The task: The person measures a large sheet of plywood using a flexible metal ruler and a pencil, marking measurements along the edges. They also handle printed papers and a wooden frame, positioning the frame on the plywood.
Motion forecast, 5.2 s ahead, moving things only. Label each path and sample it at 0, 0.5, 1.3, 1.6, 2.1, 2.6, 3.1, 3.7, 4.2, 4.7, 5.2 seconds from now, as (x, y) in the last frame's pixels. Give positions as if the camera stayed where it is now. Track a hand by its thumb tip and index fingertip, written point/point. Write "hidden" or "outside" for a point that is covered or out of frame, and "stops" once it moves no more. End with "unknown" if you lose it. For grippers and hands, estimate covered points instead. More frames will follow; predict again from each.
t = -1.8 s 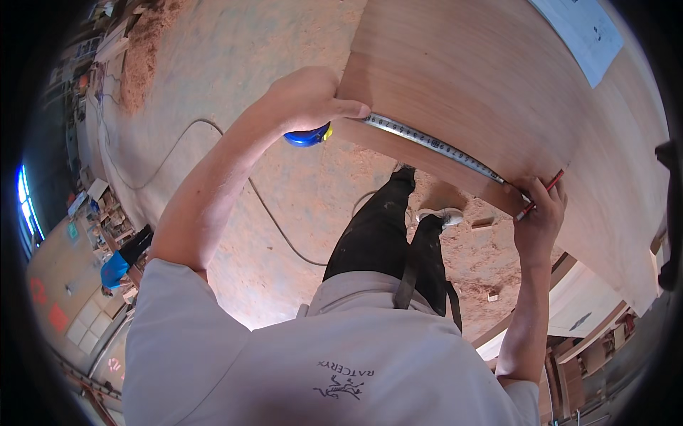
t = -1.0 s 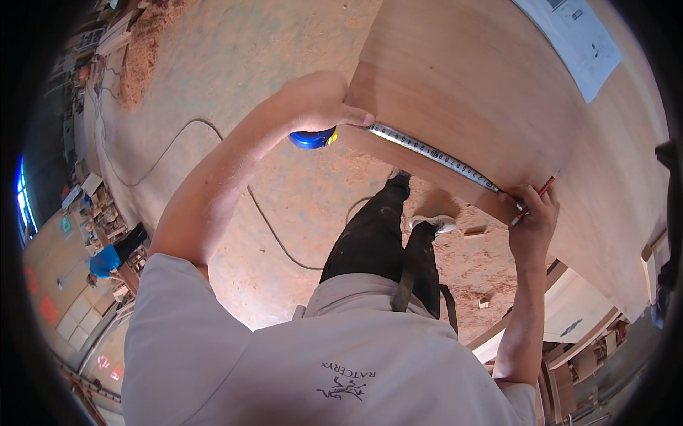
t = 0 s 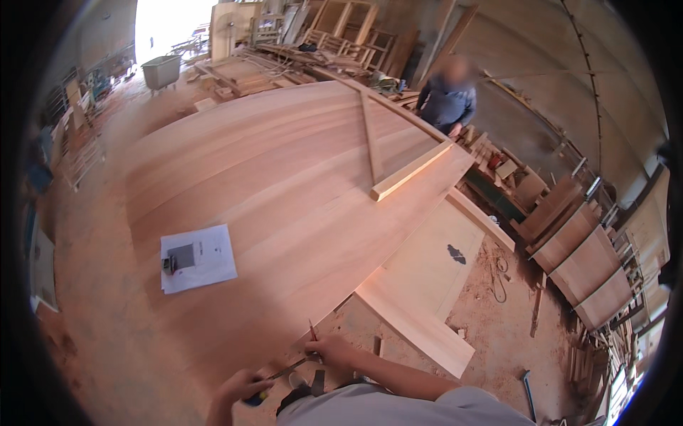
blue tape measure: (255, 397) (290, 333) (298, 271) stops
red pencil: (314, 334) (381, 327) (416, 224) (422, 201) (406, 186) (428, 218) (364, 208) (262, 194) (290, 180) (290, 183) (299, 184)
printed sheet with gray picture: (198, 258) (198, 258) (184, 274) (216, 261) (269, 218) (271, 217) (271, 217) (271, 217) (271, 217) (272, 217) (275, 210)
printed sheet with line drawing: hidden hidden hidden (227, 213) (227, 213) (192, 253) (195, 244) (195, 256) (205, 229) (225, 244) (223, 248)
silver and red tape measure: (169, 264) (169, 264) (158, 273) (191, 250) (243, 211) (249, 212) (249, 212) (253, 211) (280, 199) (281, 208) (288, 200)
triangular wooden frame: (371, 138) (371, 138) (371, 138) (371, 138) (369, 136) (371, 160) (368, 157) (365, 151) stops
left hand: (270, 386)/(267, 390) (288, 309)/(285, 310) (156, 275)/(139, 279) (192, 256)/(177, 251) (250, 222)/(233, 206) (207, 275)/(188, 274) (221, 259)/(204, 250) (205, 247)/(208, 243) (217, 230)/(219, 227) (237, 236)/(238, 233) (231, 234)/(231, 234)
right hand: (315, 354)/(314, 351) (366, 333)/(365, 328) (411, 216)/(417, 216) (401, 189)/(417, 197) (383, 181)/(393, 185) (401, 214)/(407, 220) (388, 208)/(400, 197) (258, 220)/(256, 201) (278, 207)/(282, 192) (282, 215)/(287, 198) (287, 206)/(293, 196)

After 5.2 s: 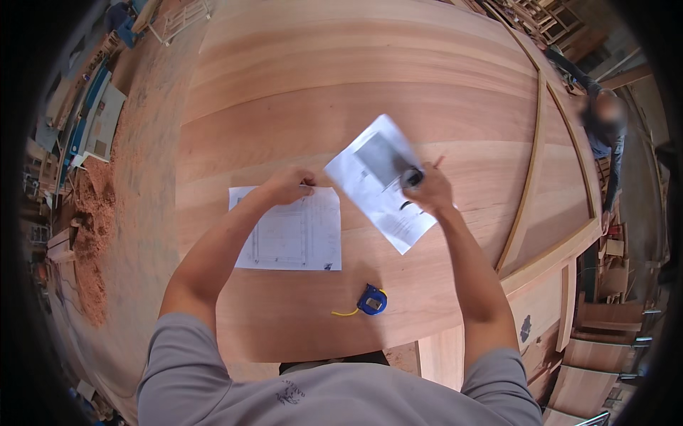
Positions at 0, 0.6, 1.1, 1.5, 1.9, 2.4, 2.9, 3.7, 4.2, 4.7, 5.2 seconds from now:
red pencil: (438, 164) (529, 178) (407, 153) (486, 225) (531, 278) (524, 319) (532, 286) hidden hidden (375, 366) (413, 400)
printed sheet with gray picture: (386, 183) (452, 157) (389, 199) stops
printed sheet with line drawing: (285, 229) (386, 204) (334, 177) (334, 170) (334, 170) (334, 170) hidden hidden hidden hidden hidden
silver and red tape measure: (412, 178) (503, 194) (400, 178) (403, 184) stops
triangular wooden frame: (533, 168) (533, 168) (533, 168) (533, 168) (528, 173) (536, 203) (500, 197) (434, 288) (408, 334) (480, 317) (508, 347)
left hand: (311, 192)/(312, 189) (383, 150)/(389, 134) (330, 214)/(329, 206) (306, 252)/(308, 247) (421, 305)/(422, 294) (491, 320)/(518, 292) (455, 351)/(500, 308) outside outside/(375, 398) (231, 324)/(239, 300) (213, 305)/(198, 276)
right hand: (406, 186)/(420, 173) (498, 212)/(502, 175) (398, 196)/(401, 174) (503, 212)/(523, 212) (517, 256)/(519, 265) (513, 294)/(512, 308) (550, 297)/(536, 287) (624, 362)/(629, 325) unknown

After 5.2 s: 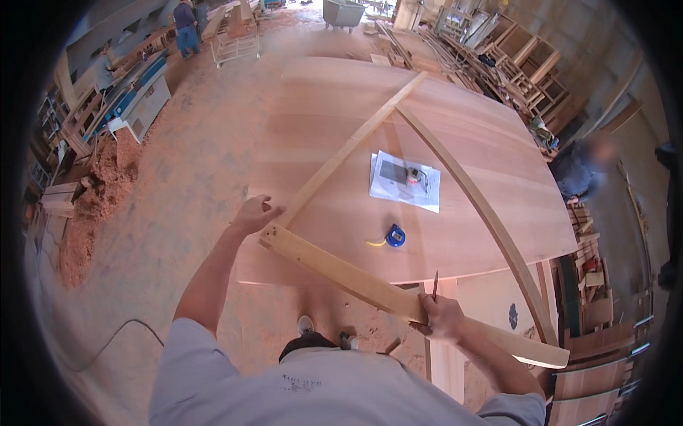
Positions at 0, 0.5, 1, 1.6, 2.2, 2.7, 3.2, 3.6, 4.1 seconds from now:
red pencil: (435, 288) (433, 319) (423, 329) (420, 276) (433, 274) (429, 273) (420, 273) (409, 286) hidden
triangular wooden frame: (488, 213) (487, 230) (442, 214) (404, 180) (374, 172) (364, 174) (392, 175) (397, 188) (387, 180)
left hand: (283, 208)/(267, 198) (296, 261)/(282, 261) (264, 300)/(253, 301) (278, 285)/(262, 284) (293, 304)/(287, 299) (282, 298)/(278, 296) (271, 296)/(270, 296) (260, 303)/(261, 299) (267, 297)/(268, 295)
right hand: (415, 325)/(421, 298) (414, 354)/(420, 326) (418, 348)/(414, 329) (417, 297)/(413, 279) (425, 299)/(421, 278) (420, 298)/(415, 279) (414, 291)/(409, 276) (400, 301)/(397, 289) (410, 300)/(402, 282)

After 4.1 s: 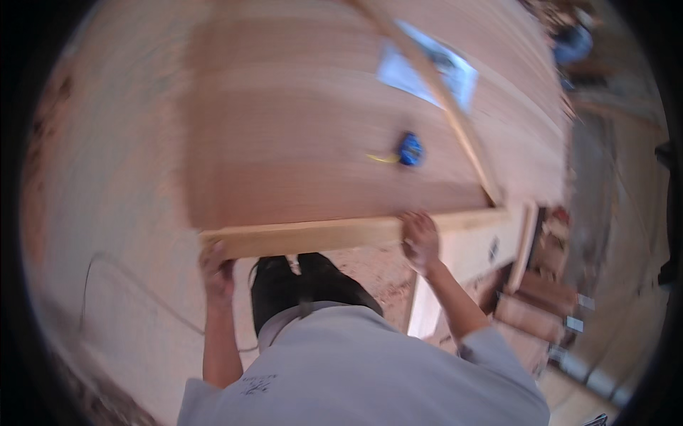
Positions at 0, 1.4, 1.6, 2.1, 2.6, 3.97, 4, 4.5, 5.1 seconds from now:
triangular wooden frame: (435, 83) (361, 43) (356, 44) (346, 42) (351, 43) (437, 84) (436, 85) (429, 81) (416, 55)
left hand: (220, 243)/(221, 234) (240, 225)/(235, 223) (233, 224)/(232, 222) (239, 225)/(236, 223) (239, 227)/(236, 227) (211, 213)/(212, 220) (210, 213)/(211, 221) (206, 218)/(208, 225) (226, 214)/(230, 223)
right hand: (407, 239)/(404, 217) (402, 241)/(398, 218) (400, 240)/(397, 218) (405, 239)/(400, 217) (403, 239)/(399, 218) (462, 241)/(459, 244) (462, 241)/(457, 244) (467, 225)/(461, 228) (480, 217)/(469, 219)

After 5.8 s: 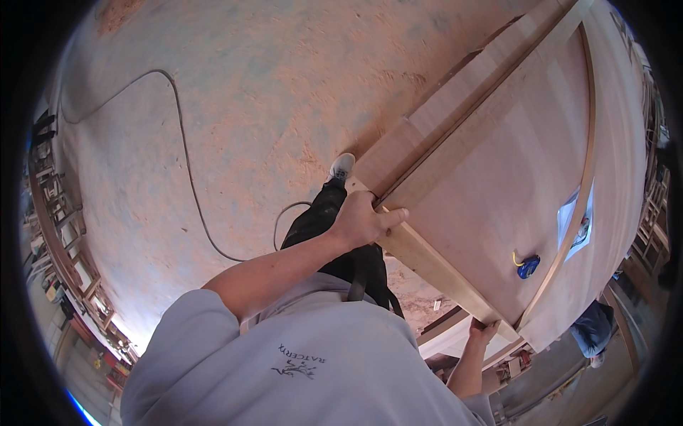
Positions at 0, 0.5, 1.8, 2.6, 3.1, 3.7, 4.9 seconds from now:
left hand: (404, 216)/(390, 211) (409, 209)/(398, 198) (406, 214)/(394, 191) (406, 214)/(395, 187) (405, 214)/(394, 195) (406, 216)/(394, 184) (409, 216)/(392, 182)

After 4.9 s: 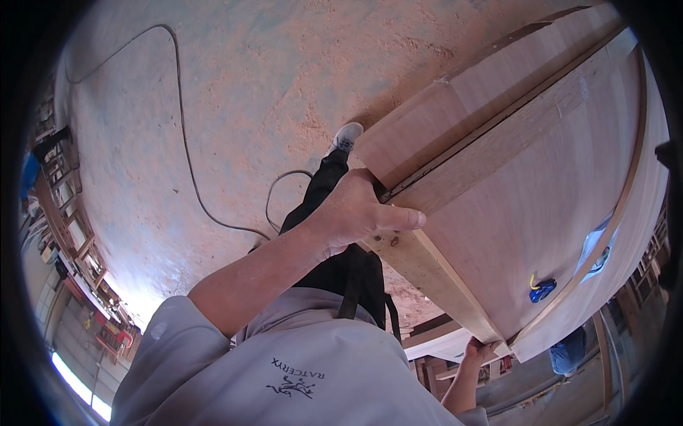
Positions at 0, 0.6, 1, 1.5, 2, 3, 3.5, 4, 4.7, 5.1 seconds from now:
blue tape measure: (542, 290) (542, 290) (542, 290) (542, 290) (542, 290) (536, 274) (557, 266) (158, 17) hidden hidden
red pencil: hidden hidden hidden hidden hidden (548, 292) (566, 294) outside hidden hidden
triangular wooden frame: (618, 216) (617, 216) (616, 217) (614, 212) (608, 211) (602, 209) stops
left hand: (426, 224)/(407, 168) (424, 222)/(410, 181) (418, 217)/(406, 189) (416, 218)/(403, 178) (410, 206)/(393, 174) (340, 172)/(312, 131) (305, 219)/(302, 178) (160, 27)/(197, 13) unknown
right hand: (503, 340)/(497, 328) (503, 340)/(496, 330) (502, 340)/(496, 329) (500, 338)/(495, 327) (500, 333)/(493, 321) (525, 274)/(549, 276) (545, 261)/(568, 261) (133, 60)/outside unknown

